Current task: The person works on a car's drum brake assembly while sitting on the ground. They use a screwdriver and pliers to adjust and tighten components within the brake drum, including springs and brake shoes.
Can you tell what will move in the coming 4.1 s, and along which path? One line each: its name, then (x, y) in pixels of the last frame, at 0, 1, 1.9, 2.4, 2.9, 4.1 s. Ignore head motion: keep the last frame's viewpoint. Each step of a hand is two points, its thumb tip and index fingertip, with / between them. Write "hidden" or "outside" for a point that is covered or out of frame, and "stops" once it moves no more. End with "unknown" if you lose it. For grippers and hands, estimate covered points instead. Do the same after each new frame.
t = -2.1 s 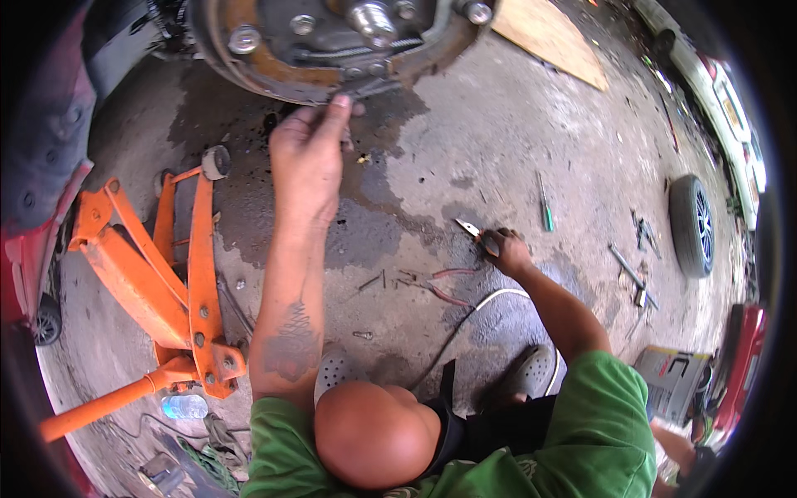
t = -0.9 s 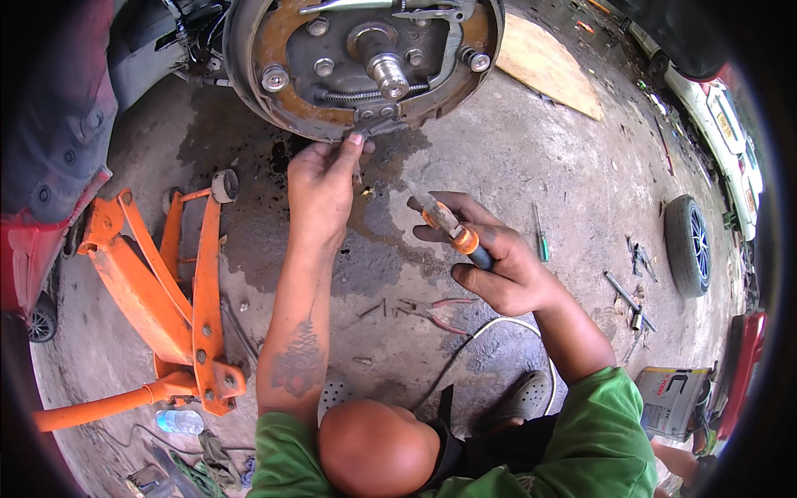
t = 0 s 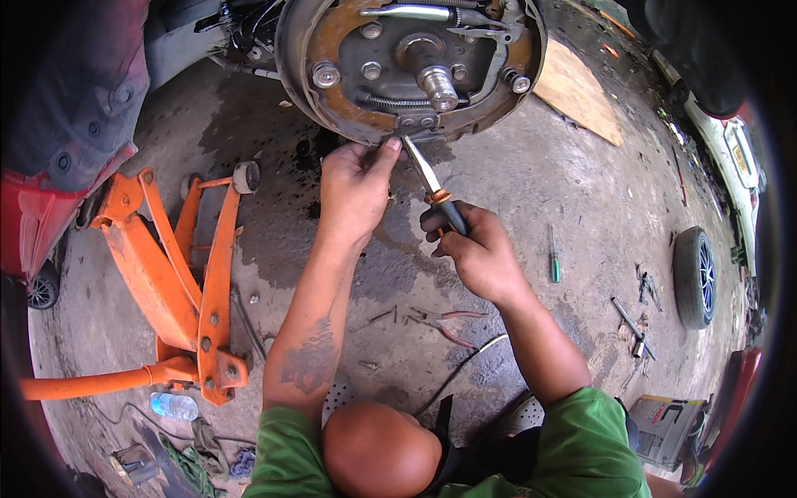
orange and black needle-nose pliers: (437, 195) (422, 186) (435, 185) (474, 230) (476, 177) (465, 168)
short brake spring: (420, 137) (414, 137) (420, 135) (426, 134) (421, 155) (421, 139)
left hand: (394, 141)/(401, 152) (391, 144)/(393, 150) (395, 141)/(407, 144) (411, 144)/(417, 146) (402, 172)/(408, 157) (407, 163)/(406, 151)
right hand: (445, 241)/(425, 221) (420, 224)/(421, 223) (449, 227)/(441, 220) (489, 256)/(468, 242) (462, 212)/(452, 199) (432, 193)/(429, 173)

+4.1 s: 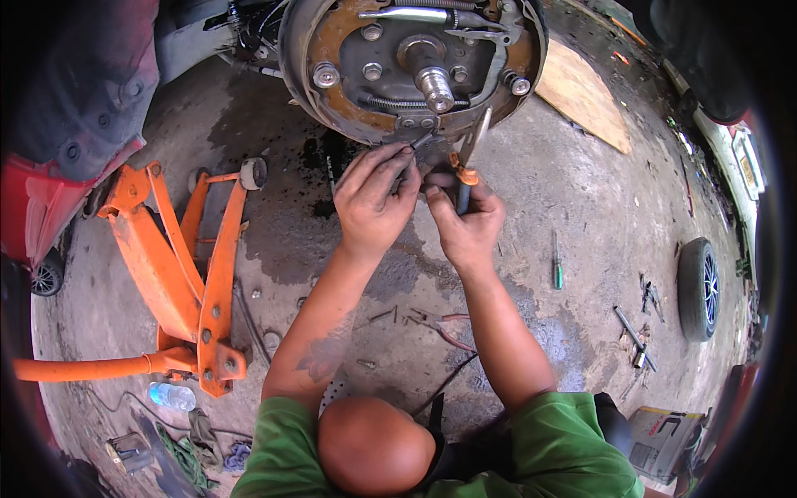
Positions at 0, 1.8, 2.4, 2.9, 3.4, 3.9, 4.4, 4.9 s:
orange and black needle-nose pliers: (466, 169) (437, 209) (443, 198) (465, 196) (465, 187) (462, 196) (532, 312) (532, 312)
green-handled screwdriver: (557, 263) (557, 263) (557, 263) hidden hidden hidden (557, 266) (534, 249)
short brake spring: (422, 139) (428, 148) (431, 142) (439, 148) (435, 143) (413, 128) (414, 137) (424, 140)
left hand: (408, 163)/(407, 151) (404, 163)/(406, 159) (424, 197)/(421, 194) (398, 170)/(399, 171) (379, 141)/(383, 163) (387, 135)/(397, 129) (394, 145)/(398, 150) (407, 146)/(413, 155)
right hand: (432, 194)/(431, 174) (452, 270)/(430, 247) (446, 250)/(440, 238) (484, 249)/(465, 218) (487, 232)/(469, 209) (488, 252)/(486, 220) (545, 295)/(560, 278) (550, 262)/(546, 260)

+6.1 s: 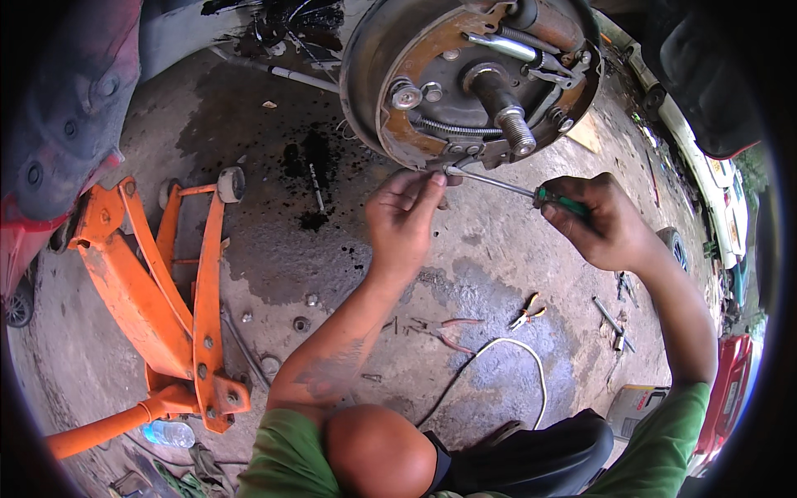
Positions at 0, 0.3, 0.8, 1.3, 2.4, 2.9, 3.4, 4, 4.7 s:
green-handled screwdriver: (530, 193) (514, 188) (520, 198) (520, 196) (483, 235) (483, 235) (461, 246) (414, 308) (377, 352)
left hand: (437, 177)/(444, 174) (410, 171)/(416, 181) (472, 179)/(471, 178) (466, 182)/(467, 181) (445, 186)/(459, 195) (439, 182)/(452, 190) (431, 178)/(431, 185) (441, 235)/(427, 241) (387, 282)/(382, 277)
right hand: (550, 216)/(541, 204) (535, 209)/(532, 199) (541, 222)/(540, 206) (541, 218)/(541, 213) (497, 279)/(496, 233) (486, 283)/(482, 252) (456, 284)/(462, 235) (422, 272)/(428, 255) (534, 311)/(532, 298)

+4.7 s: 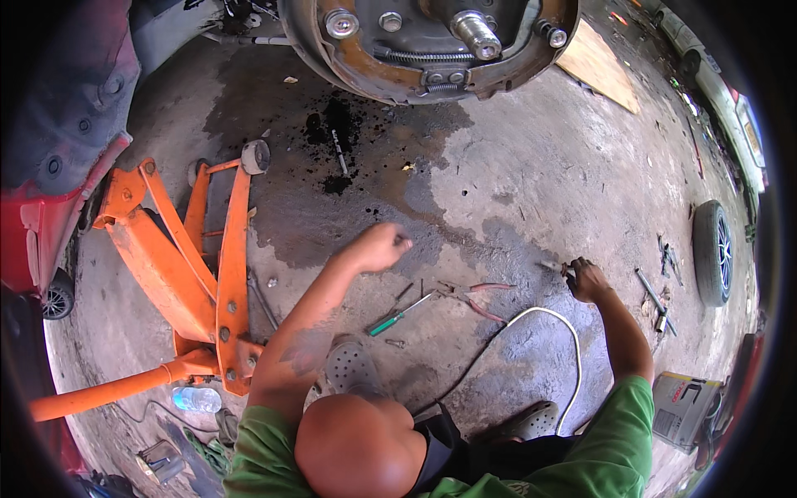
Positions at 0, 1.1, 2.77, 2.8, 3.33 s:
orange and black needle-nose pliers: (564, 270) (429, 124) (454, 173) (460, 177) (438, 156)
left hand: (410, 242)/(406, 238) (373, 221)/(360, 233) (381, 229)/(369, 237) (382, 229)/(370, 238) (385, 224)/(376, 234)
right hand: (573, 280)/(570, 265) (425, 150)/(426, 136) (442, 182)/(444, 155) (446, 187)/(444, 158) (428, 171)/(436, 147)

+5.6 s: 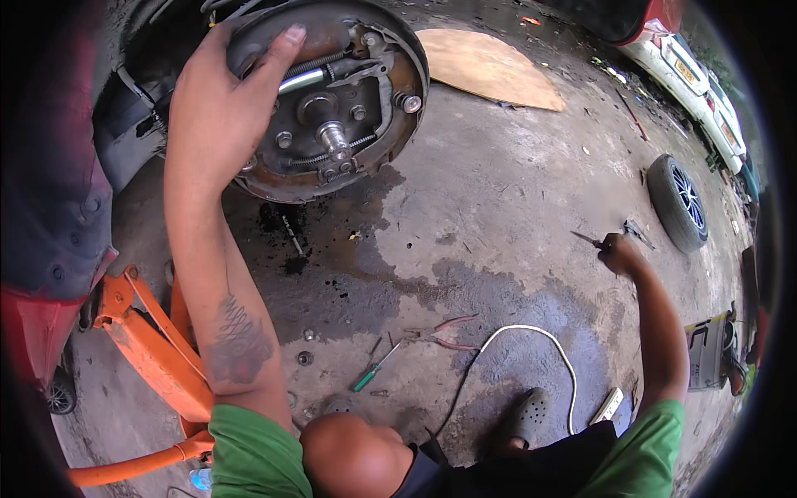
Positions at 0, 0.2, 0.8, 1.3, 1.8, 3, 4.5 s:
orange and black needle-nose pliers: (599, 244) (546, 265) (498, 230) (540, 233) (549, 244) stops
long brake return spring: (375, 346) (375, 346) (375, 346) (369, 346) (388, 296) (324, 93) (337, 61)
left hand: (298, 17)/(255, 26) (257, 24)/(240, 34) (216, 205)/(207, 198) (368, 350)/(360, 344) (387, 296)/(375, 296) (262, 121)/(261, 105) (277, 132)/(300, 87)
right hand: (598, 254)/(603, 248) (547, 267)/(552, 259) (498, 236)/(503, 221) (537, 238)/(546, 227) (495, 241)/(493, 240) (385, 101)/(385, 89) (382, 56)/(358, 85)

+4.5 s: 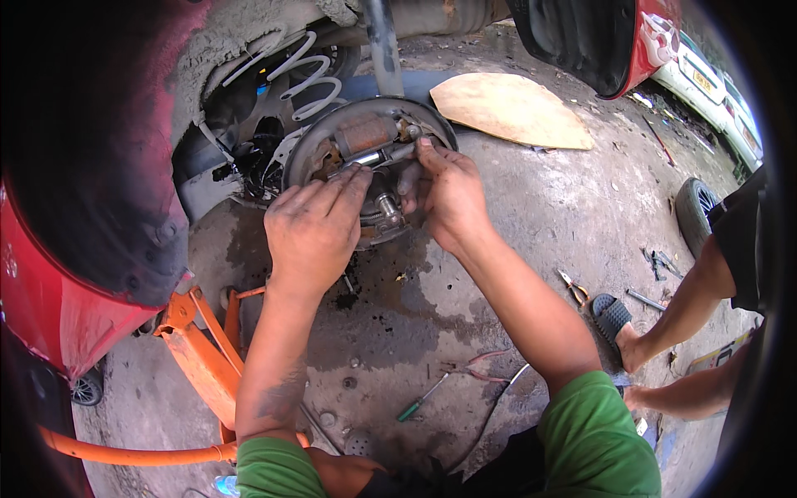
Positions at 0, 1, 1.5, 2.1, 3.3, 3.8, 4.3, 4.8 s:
long brake return spring: (392, 157) (394, 152) (391, 156) (391, 152) (387, 160) (324, 149) (382, 161) (368, 162)
left hand: (346, 200)/(364, 169) (339, 204)/(355, 178) (326, 193)/(341, 172) (364, 200)/(358, 198) (353, 173)/(367, 177) (274, 164)/(292, 174) (346, 178)/(361, 183) (329, 174)/(346, 181)
right hand: (423, 138)/(406, 162) (416, 143)/(399, 167) (409, 141)/(397, 166) (412, 141)/(403, 164) (408, 146)/(401, 168) (442, 151)/(458, 120) (432, 159)/(448, 138) (389, 151)/(387, 180)

